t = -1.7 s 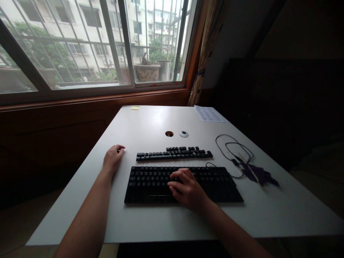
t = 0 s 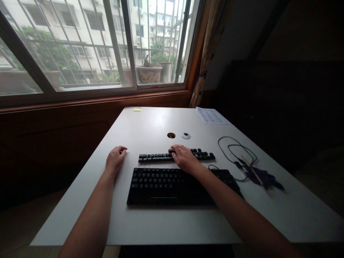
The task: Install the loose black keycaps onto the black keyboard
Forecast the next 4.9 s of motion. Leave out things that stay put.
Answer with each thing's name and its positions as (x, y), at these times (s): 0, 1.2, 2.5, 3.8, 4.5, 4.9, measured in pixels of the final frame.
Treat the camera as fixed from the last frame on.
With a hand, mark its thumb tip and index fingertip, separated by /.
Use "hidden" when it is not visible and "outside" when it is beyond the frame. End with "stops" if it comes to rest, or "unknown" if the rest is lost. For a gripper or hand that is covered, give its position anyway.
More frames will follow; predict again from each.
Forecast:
small black keycap: (170, 150) (165, 148) (177, 188) (178, 189) (179, 189) hidden
right hand: (173, 153)/(170, 149) (165, 149)/(163, 148) (177, 187)/(174, 188) (178, 189)/(174, 188) (177, 191)/(174, 190) (184, 181)/(180, 174)

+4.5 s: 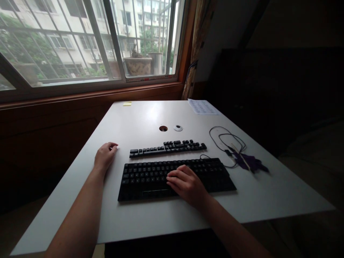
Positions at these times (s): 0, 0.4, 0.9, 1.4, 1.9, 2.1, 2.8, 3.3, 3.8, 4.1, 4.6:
right hand: (169, 183)/(166, 182) (175, 173)/(170, 166) (168, 175)/(169, 168) (170, 177)/(170, 173) (172, 183)/(167, 179) (171, 184)/(166, 181) (170, 185)/(164, 182) (170, 186)/(164, 185) (170, 189)/(161, 185) (169, 188)/(161, 184) (170, 190)/(159, 186)

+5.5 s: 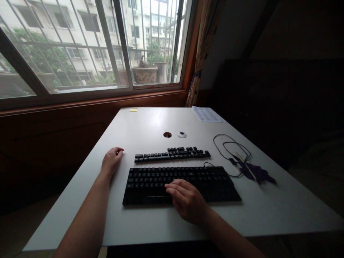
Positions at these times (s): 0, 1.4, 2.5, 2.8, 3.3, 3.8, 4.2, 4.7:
small black keycap: (169, 150) (169, 150) (166, 149) (165, 148) (165, 148) (175, 170) (177, 183) (177, 184)
right hand: (174, 196)/(165, 193) (176, 167)/(168, 163) (170, 152)/(166, 148) (168, 147)/(165, 144) (166, 148)/(163, 145) (177, 171)/(175, 169) (179, 187)/(176, 185) (178, 185)/(175, 185)

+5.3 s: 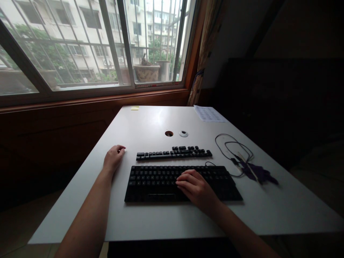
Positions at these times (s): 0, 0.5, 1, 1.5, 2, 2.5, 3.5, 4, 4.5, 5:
right hand: (179, 186)/(176, 185) (184, 176)/(180, 166) (176, 179)/(173, 165) (176, 181)/(171, 166) (176, 182)/(171, 166) (176, 182)/(172, 166) (177, 183)/(171, 165) (178, 183)/(174, 169) (178, 182)/(174, 168) (175, 180)/(171, 164)

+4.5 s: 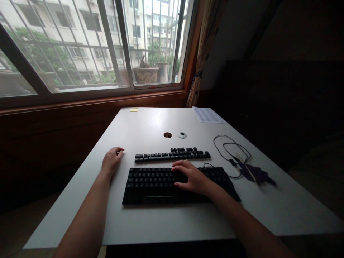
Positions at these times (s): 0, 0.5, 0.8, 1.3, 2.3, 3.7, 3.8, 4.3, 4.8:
small black keycap: (173, 150) (173, 150) (173, 150) (173, 150) (173, 150) (173, 162) (177, 171) (180, 184) (180, 186)
right hand: (177, 184)/(172, 170) (173, 182)/(169, 166) (172, 181)/(168, 166) (172, 185)/(168, 167) (174, 151)/(170, 148) (176, 164)/(174, 162) (180, 173)/(177, 170) (183, 186)/(179, 185) (182, 186)/(178, 188)

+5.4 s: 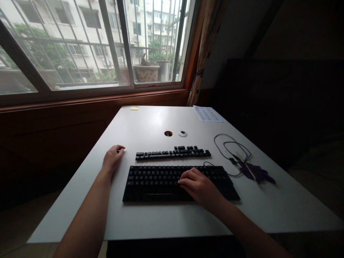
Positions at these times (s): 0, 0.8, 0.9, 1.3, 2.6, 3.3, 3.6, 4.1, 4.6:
right hand: (182, 184)/(178, 185) (179, 180)/(175, 167) stops

